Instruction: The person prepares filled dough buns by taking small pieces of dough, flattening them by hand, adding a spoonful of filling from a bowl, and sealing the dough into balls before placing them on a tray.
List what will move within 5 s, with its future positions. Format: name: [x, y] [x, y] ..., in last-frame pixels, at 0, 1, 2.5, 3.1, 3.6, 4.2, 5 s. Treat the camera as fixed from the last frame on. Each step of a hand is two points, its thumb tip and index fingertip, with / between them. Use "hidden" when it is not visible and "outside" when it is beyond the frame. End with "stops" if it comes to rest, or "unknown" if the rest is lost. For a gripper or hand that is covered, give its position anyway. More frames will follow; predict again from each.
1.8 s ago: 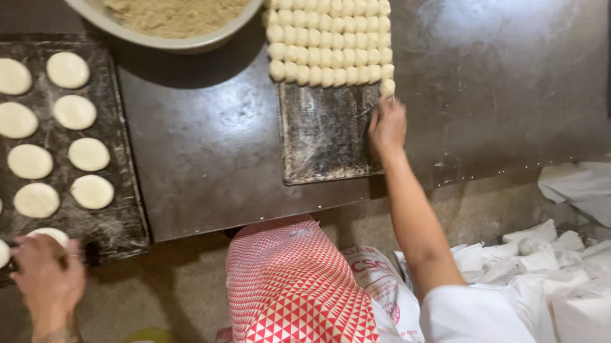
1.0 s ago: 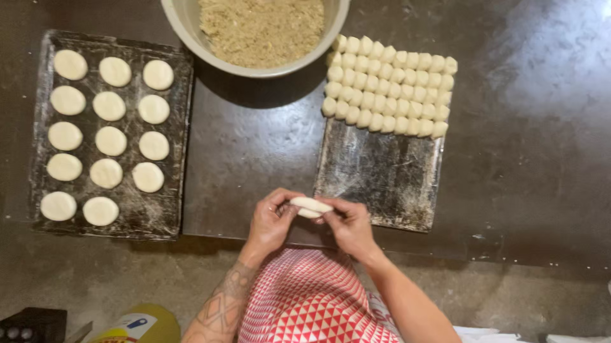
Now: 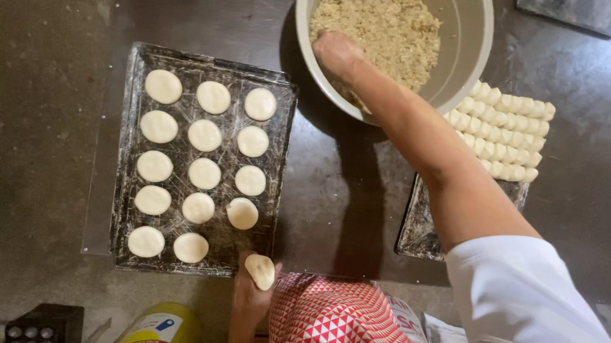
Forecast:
small piece of dough: [260, 272] [363, 146] [319, 179] [352, 204] [335, 244] [335, 232] [337, 225]
left hand: [280, 265]/[263, 260] [377, 153]/[367, 137] [337, 190]/[325, 170] [365, 212]/[370, 177] [338, 228]/[343, 228] [328, 235]/[334, 228] [331, 232]/[329, 210]
right hand: [325, 61]/[323, 61] [367, 150]/[364, 137] [412, 102]/[407, 99] [372, 217]/[383, 191] [359, 273]/[357, 245] [344, 241]/[337, 234] [362, 208]/[358, 177]

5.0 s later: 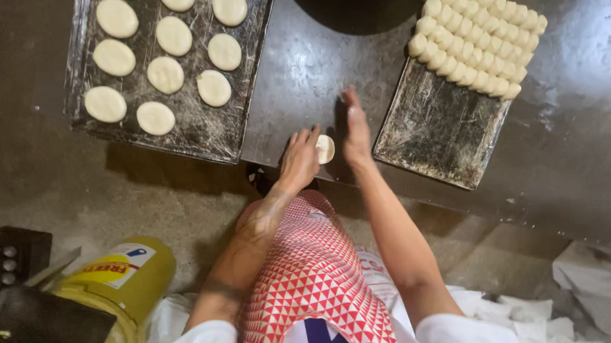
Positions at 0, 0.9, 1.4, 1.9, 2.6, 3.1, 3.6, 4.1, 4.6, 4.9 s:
dark baking tray of round buns: [167, 57] [167, 57] [226, 14] outside outside outside outside hidden hidden hidden
small piece of dough: [324, 149] [210, 110] [259, 107] [299, 91] [225, 89] outside hidden hidden hidden hidden
left hand: [317, 150]/[317, 126] [247, 120]/[211, 94] [129, 97]/[116, 89] [147, 49]/[158, 67] [103, 163]/[91, 133] [5, 260]/[10, 251] outside outside outside outside
right hand: [351, 111]/[349, 89] [394, 145]/[385, 131] [309, 138]/[304, 123] [332, 68]/[324, 75] [260, 41]/[267, 53] outside [206, 32]/[214, 26] [213, 6]/outside [295, 53]/[300, 49] [343, 103]/[345, 99]

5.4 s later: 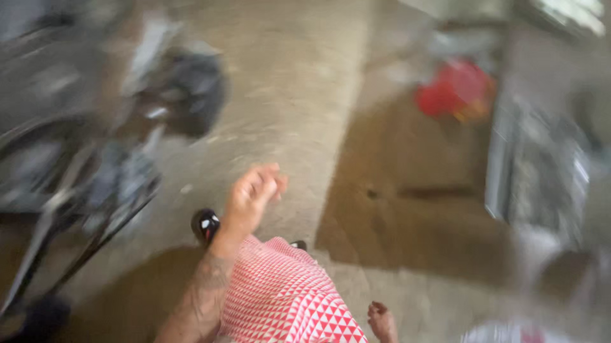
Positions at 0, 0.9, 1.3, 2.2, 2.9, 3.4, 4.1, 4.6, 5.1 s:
small piece of dough: hidden hidden hidden [555, 140] outside [592, 242] [488, 265] [480, 283] [514, 166]
left hand: [267, 181]/[273, 168] [347, 314]/[364, 304] outside [547, 162]/[556, 151] outside [570, 235]/[568, 229] [506, 261]/[483, 253] [496, 277]/[478, 275] [539, 171]/[514, 161]
right hand: [364, 292]/[364, 289] outside outside outside outside [606, 246]/[593, 232] [522, 83]/[512, 69] [510, 83]/[512, 82] [570, 107]/[561, 106]

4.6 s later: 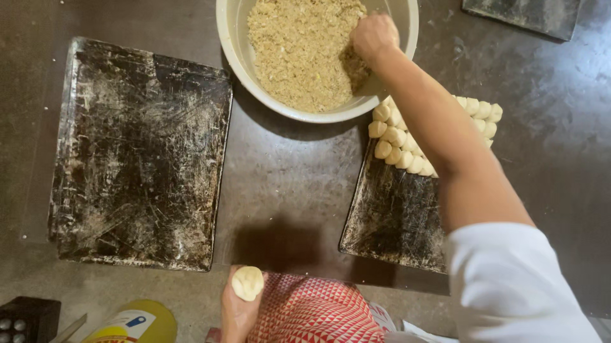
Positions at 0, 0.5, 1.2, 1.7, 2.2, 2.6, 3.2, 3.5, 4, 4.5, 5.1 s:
small piece of dough: [247, 283] [278, 186] [298, 187] [266, 233] [242, 261] [285, 211] [284, 278] [289, 273] [300, 271] [294, 272] [287, 273]
left hand: [264, 277]/[252, 272] [302, 194]/[285, 175] [309, 184]/[311, 167] [285, 235]/[274, 224] [265, 254]/[253, 243] [295, 197]/[303, 179] [294, 269]/[298, 257] [299, 251]/[301, 253] [294, 261]/[296, 255] [264, 277]/[263, 258] [290, 262]/[291, 247]
right hand: [368, 43]/[373, 42] [334, 129]/[337, 120] [308, 193]/[305, 187] [370, 81]/[373, 74] [365, 98]/[366, 94] [290, 212]/[289, 209] [296, 278]/[298, 270] [299, 288]/[299, 264] [303, 272]/[301, 261] [287, 228]/[301, 204] [345, 241]/[353, 219]

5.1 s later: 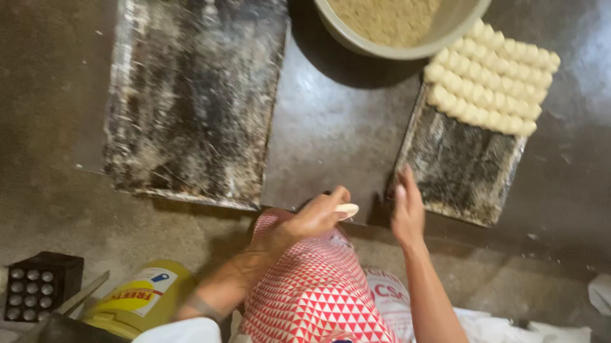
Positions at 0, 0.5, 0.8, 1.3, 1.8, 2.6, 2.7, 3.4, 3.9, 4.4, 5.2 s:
metal tray of dough pieces: [475, 124] [475, 124] [475, 124] [452, 119] [462, 131] [476, 148] stops
small piece of dough: [346, 211] outside outside stops
small piece of dough: [436, 96] [436, 96] [436, 96] [436, 96] [432, 121] [341, 178] [360, 165] [289, 177] [289, 178] [277, 169] [357, 43]
left hand: [341, 206]/[344, 192] [203, 27]/outside [208, 6]/outside [401, 148]/[402, 127] [419, 124]/[424, 115] [325, 170]/[325, 157] [323, 157]/[319, 148] [308, 179]/[290, 170] [306, 181]/[291, 178] [293, 177]/[284, 174] [369, 53]/[363, 34]
right hand: [400, 189]/[407, 170] [398, 224]/[408, 211] [402, 232]/[415, 220] [442, 200]/[467, 193] [456, 205]/[479, 195] [351, 187]/[348, 168] [356, 182]/[354, 159] outside [410, 15]/[411, 15] [420, 6]/[420, 3] [358, 47]/[356, 37]

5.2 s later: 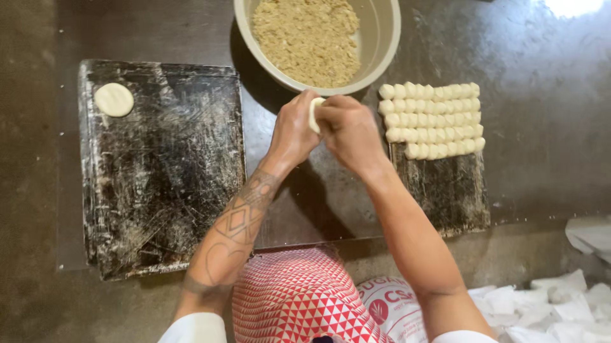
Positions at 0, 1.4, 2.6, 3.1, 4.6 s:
small piece of dough: [316, 114] [245, 209] [341, 206] [338, 203] [160, 108]
left hand: [327, 114]/[318, 102] [262, 208]/[249, 197] [337, 190]/[340, 190] [330, 205]/[329, 202] [182, 117]/[162, 102]
right hand: [319, 119]/[315, 112] [313, 142]/[308, 138] [350, 215]/[348, 195] [343, 208]/[337, 199] [388, 220]/[387, 209]

